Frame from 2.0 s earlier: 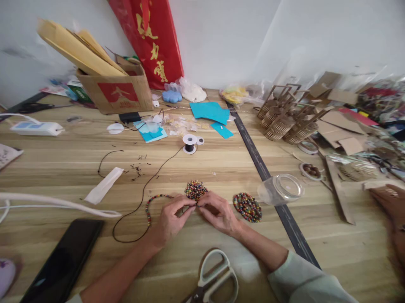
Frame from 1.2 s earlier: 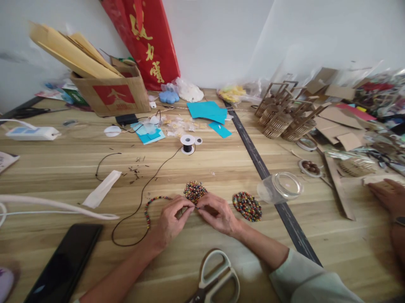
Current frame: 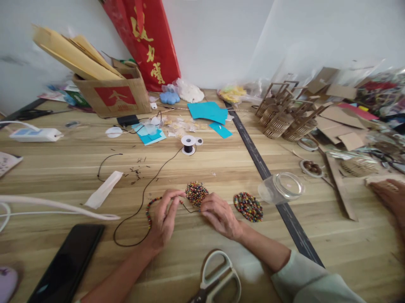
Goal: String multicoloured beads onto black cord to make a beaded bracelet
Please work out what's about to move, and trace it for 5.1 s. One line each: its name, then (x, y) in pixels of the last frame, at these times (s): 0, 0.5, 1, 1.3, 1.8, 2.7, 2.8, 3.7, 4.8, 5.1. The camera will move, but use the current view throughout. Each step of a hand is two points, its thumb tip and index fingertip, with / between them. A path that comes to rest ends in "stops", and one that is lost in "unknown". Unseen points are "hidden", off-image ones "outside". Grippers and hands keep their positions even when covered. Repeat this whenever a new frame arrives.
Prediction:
left hand: (178, 199)/(185, 195) (196, 212)/(201, 212) (198, 214)/(200, 214) (197, 211)/(199, 213) (198, 212)/(200, 215) (182, 198)/(182, 201) (177, 195)/(176, 197) (185, 202)/(187, 205) (193, 212)/(196, 217) (192, 212)/(196, 216)
right hand: (204, 213)/(201, 214) (203, 213)/(199, 214) (203, 215)/(199, 215) (199, 218)/(200, 213) (202, 213)/(199, 216) (212, 198)/(210, 200) (210, 201)/(208, 201) (201, 207)/(197, 205) (203, 208)/(199, 207) (202, 210)/(199, 210)

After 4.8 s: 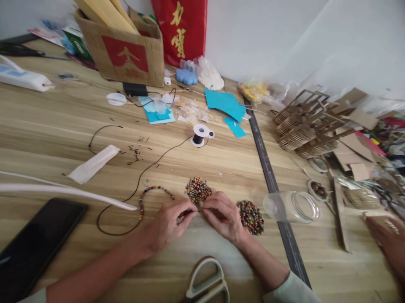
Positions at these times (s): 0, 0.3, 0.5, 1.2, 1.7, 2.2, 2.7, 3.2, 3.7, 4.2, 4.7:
right hand: (206, 210)/(201, 208) (205, 212)/(201, 211) (205, 214)/(201, 213) (203, 216)/(201, 215) stops

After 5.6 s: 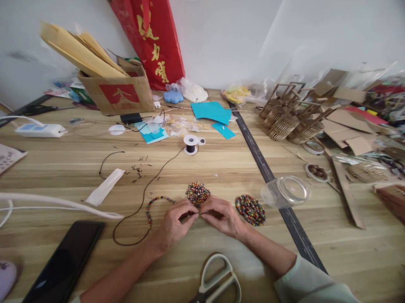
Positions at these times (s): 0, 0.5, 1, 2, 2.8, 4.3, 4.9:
left hand: (196, 213)/(198, 217) (198, 215)/(199, 217) (190, 213)/(196, 208) (196, 211)/(198, 215) (192, 205)/(194, 207) (195, 208)/(196, 213) (195, 209)/(197, 212)
right hand: (202, 216)/(201, 216) (205, 217)/(200, 217) (206, 214)/(204, 215) (205, 211)/(201, 210) stops

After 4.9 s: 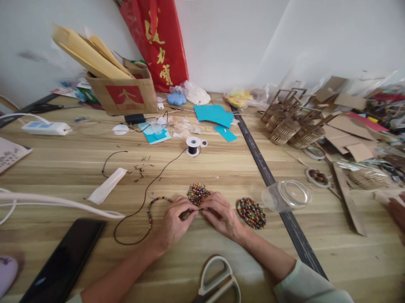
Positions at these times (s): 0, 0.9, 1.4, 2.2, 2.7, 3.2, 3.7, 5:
left hand: (196, 210)/(199, 213) (196, 210)/(199, 215) (197, 211)/(200, 215) (198, 211)/(201, 215) (200, 216)/(201, 214) (199, 215)/(199, 219) (183, 216)/(197, 205) (198, 223)/(203, 225)
right hand: (204, 212)/(199, 210) (203, 212)/(199, 211) (202, 215)/(200, 213) (202, 216)/(203, 214) (203, 217)/(202, 217) (204, 218)/(204, 219) (209, 210)/(209, 214) (196, 225)/(191, 218)

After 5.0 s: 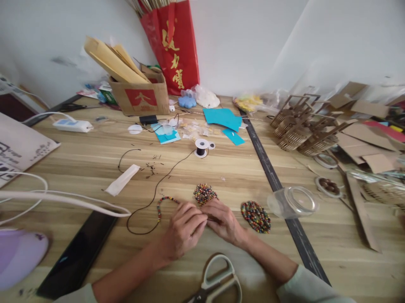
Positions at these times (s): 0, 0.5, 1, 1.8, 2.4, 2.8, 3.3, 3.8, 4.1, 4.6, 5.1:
black cord strung with multicoloured beads: (162, 199) (169, 201) (168, 200) (174, 213) (188, 239) (194, 238) (189, 237) (187, 246) (188, 241) (184, 246) (181, 245)
left hand: (204, 220)/(209, 222) (178, 226)/(183, 223) (156, 224)/(154, 232) (165, 213)/(169, 208) (193, 218)/(200, 216) (202, 222)/(208, 223) (181, 213)/(183, 229) (191, 212)/(200, 223) (191, 211)/(198, 217) (199, 221)/(198, 219) (199, 219)/(193, 221)
right hand: (202, 221)/(197, 215) (202, 223)/(196, 224) (201, 225)/(195, 226) (199, 228)/(194, 228) (193, 230)/(189, 228) (192, 232)/(189, 232) (197, 227)/(200, 229) (197, 212)/(201, 215) (199, 211)/(200, 212) (197, 215)/(199, 220) (196, 218)/(198, 219)

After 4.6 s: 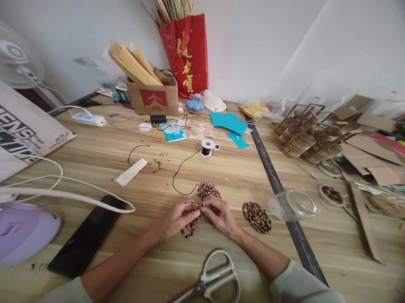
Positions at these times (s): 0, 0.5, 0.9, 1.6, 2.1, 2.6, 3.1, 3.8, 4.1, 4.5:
left hand: (203, 213)/(201, 213) (202, 212)/(197, 214) (202, 211)/(197, 213) (201, 212)/(193, 214) stops
right hand: (201, 208)/(202, 213) (200, 210)/(201, 213) (201, 208)/(202, 213) (206, 203)/(203, 206) (214, 194)/(212, 195) (208, 201)/(208, 202) (199, 213)/(199, 209) (201, 212)/(201, 213) (208, 205)/(208, 208) (211, 200)/(211, 203)

